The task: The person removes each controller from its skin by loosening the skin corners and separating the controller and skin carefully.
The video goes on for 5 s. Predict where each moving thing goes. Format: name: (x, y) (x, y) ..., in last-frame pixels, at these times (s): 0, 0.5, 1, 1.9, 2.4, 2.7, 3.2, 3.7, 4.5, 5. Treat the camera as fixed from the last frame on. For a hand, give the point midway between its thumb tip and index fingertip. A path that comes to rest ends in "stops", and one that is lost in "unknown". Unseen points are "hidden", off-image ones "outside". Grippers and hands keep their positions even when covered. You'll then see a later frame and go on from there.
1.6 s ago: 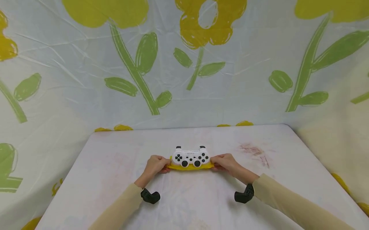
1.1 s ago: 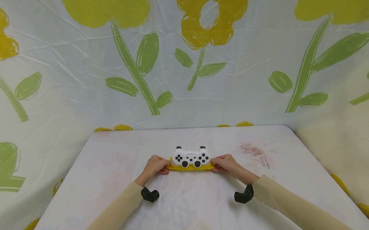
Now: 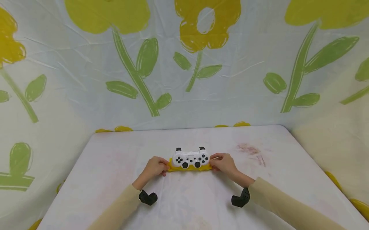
yellow silicone controller skin: (191, 168) (192, 170) (191, 171) (191, 168) (191, 167) (191, 167) (189, 165) (190, 164) (189, 160) (191, 158)
left hand: (176, 167) (177, 165) (178, 164) (174, 166) (176, 158) (177, 158) (177, 164) (179, 163) stops

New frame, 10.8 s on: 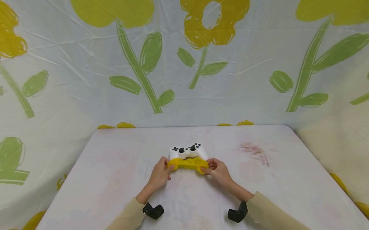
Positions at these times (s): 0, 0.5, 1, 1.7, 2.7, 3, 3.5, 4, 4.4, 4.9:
yellow silicone controller skin: (188, 164) (186, 165) (184, 166) (185, 167) (184, 168) (184, 167) (183, 166) (182, 168) (184, 169) (185, 168)

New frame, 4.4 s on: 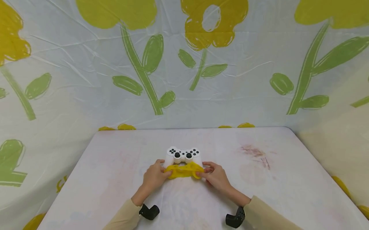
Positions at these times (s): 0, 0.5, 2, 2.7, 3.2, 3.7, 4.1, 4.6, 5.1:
yellow silicone controller skin: (184, 170) (185, 169) (197, 164) (193, 172) (192, 166) (190, 165) (191, 168) (193, 159) (195, 160)
left hand: (173, 166) (177, 166) (188, 163) (192, 168) (191, 160) (187, 162) (186, 161) (186, 157) (188, 158)
right hand: (205, 169) (206, 170) (214, 160) (209, 171) (210, 167) (209, 166) (213, 166) (213, 153) (214, 153)

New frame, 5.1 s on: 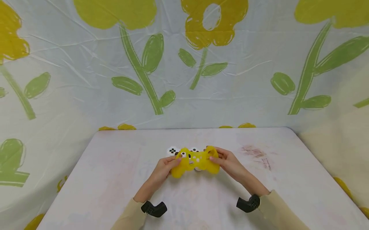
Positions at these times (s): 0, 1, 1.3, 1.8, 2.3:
yellow silicone controller skin: (195, 160) (204, 160) (209, 160) (218, 158) (227, 156)
left hand: (188, 158) (192, 158) (196, 159) (206, 157) (214, 155)
right hand: (214, 154) (229, 157) (234, 157) (243, 154) (250, 151)

